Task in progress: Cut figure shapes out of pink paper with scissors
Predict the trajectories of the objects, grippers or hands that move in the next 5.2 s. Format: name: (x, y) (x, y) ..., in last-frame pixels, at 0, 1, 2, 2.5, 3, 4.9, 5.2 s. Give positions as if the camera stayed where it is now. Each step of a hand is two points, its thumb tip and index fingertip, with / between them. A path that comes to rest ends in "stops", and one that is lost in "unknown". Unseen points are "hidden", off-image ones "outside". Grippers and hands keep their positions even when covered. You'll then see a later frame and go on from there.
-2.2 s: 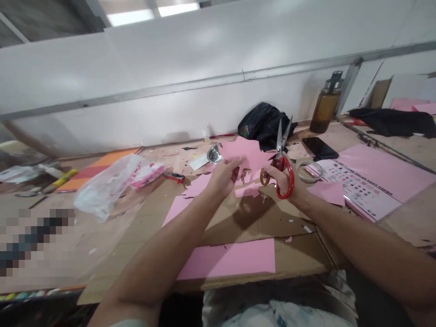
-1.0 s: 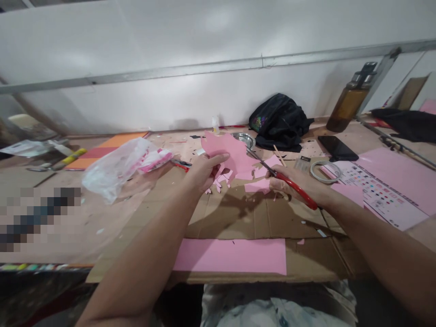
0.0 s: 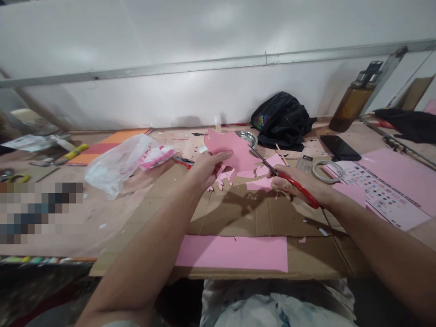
red and yellow handled scissors: (280, 174) (280, 172) (280, 173) (280, 175) (280, 176) (289, 159) (264, 203)
large pink paper pig cutout: (232, 152) (232, 151) (231, 150) (230, 151) (230, 150) (211, 135) (190, 133)
left hand: (234, 153)/(229, 156) (234, 154)/(227, 158) (233, 155)/(229, 156) (232, 155)/(229, 154) (232, 155)/(229, 154) (212, 141)/(208, 145) (194, 140)/(188, 145)
right hand: (269, 181)/(275, 185) (270, 180)/(275, 185) (268, 183)/(274, 185) (268, 183)/(275, 187) (267, 186)/(276, 189) (276, 164)/(278, 157) (262, 217)/(257, 205)

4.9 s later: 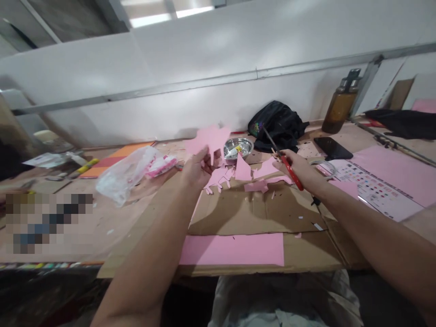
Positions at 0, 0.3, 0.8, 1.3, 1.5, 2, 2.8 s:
red and yellow handled scissors: (283, 160) (260, 203) (257, 219) stops
large pink paper pig cutout: (208, 142) (189, 141) (204, 147) stops
bunch of pink paper scraps: (264, 171) (264, 171) (264, 171) (263, 174) (262, 171) (253, 169) (250, 168)
left hand: (210, 147)/(205, 150) (193, 147)/(188, 151) (207, 153)/(203, 155) (209, 155)/(206, 156) stops
right hand: (270, 164)/(272, 158) (259, 215)/(253, 205) (265, 181)/(262, 174) (277, 182)/(279, 183) (277, 167)/(277, 169) (271, 175)/(267, 175) (262, 173)/(260, 174)

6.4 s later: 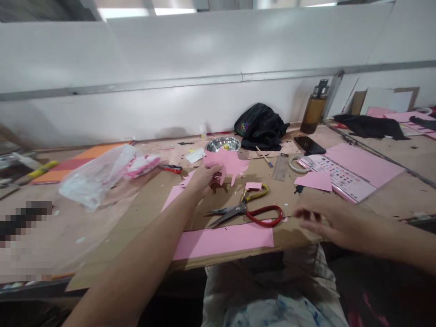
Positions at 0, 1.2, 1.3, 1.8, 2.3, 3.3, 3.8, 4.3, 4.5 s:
large pink paper pig cutout: (226, 163) (227, 162) (228, 161) (229, 163) (229, 163) (251, 162) (251, 167) (252, 165) (250, 163)
medium pink paper pig cutout: (202, 174) (202, 174) (202, 174) (202, 174) (202, 174) (202, 174) (202, 174) (202, 169) (189, 168)
small pink paper pig cutout: hidden hidden hidden hidden hidden hidden hidden (205, 181) (205, 162)
angular pink paper offcut: (315, 181) (315, 181) (315, 181) (305, 180) (389, 299) hidden hidden hidden hidden
left hand: (227, 168)/(220, 175) (227, 167)/(220, 171) (228, 169)/(221, 172) (228, 169)/(222, 175) (228, 166)/(221, 168) (188, 146)/(190, 153) (202, 169)/(200, 166) (200, 177)/(201, 166) (191, 164)/(187, 163)
right hand: (300, 222)/(297, 222) (312, 196)/(302, 184) (315, 190)/(305, 174) (315, 186)/(311, 190) (353, 234)/(356, 238) (256, 164)/(259, 151) (260, 167)/(259, 158) (261, 165)/(261, 155) (260, 164)/(261, 154)

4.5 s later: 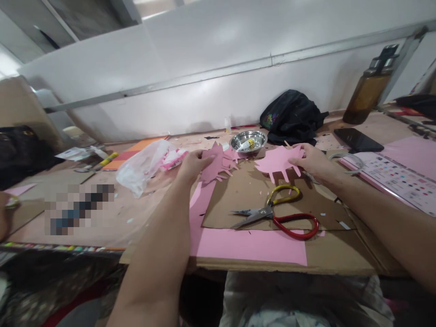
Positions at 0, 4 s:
small pink paper pig cutout: (230, 158) (274, 174)
right hand: (290, 162)/(291, 151) (284, 159)/(292, 163)

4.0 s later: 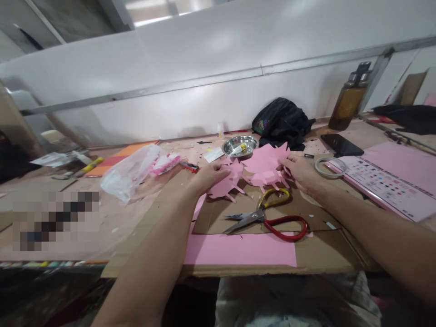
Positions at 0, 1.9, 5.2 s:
large pink paper pig cutout: (266, 159) (264, 167) (267, 177)
medium pink paper pig cutout: hidden (251, 169) (227, 185)
small pink paper pig cutout: (265, 178) hidden (233, 157)
right hand: (274, 163)/(282, 167) (261, 168)/(271, 173) (290, 164)/(285, 164)

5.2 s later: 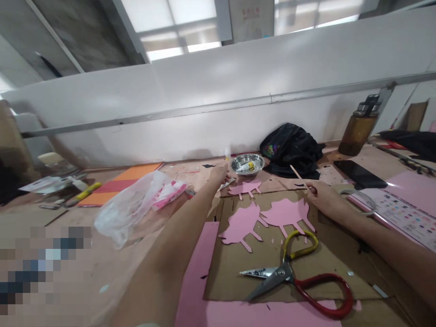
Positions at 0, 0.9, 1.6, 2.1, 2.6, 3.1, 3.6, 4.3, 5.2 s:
wooden pencil: (300, 178) (320, 165) (309, 180) (311, 178) (331, 164) (337, 182) stops
left hand: (232, 165)/(229, 166) (235, 184)/(235, 193) (234, 188)/(232, 185) (230, 183)/(231, 179) (223, 184)/(222, 178) (226, 178)/(228, 173) (246, 208)/(242, 206) (242, 217)/(237, 215) (242, 222)/(243, 212)
right hand: (308, 194)/(302, 193) (324, 174)/(322, 169) (317, 185)/(316, 185) (323, 182)/(319, 183) (339, 172)/(338, 169) (297, 217)/(288, 200) (297, 217)/(293, 205) (300, 215)/(296, 203) (299, 212)/(301, 208)

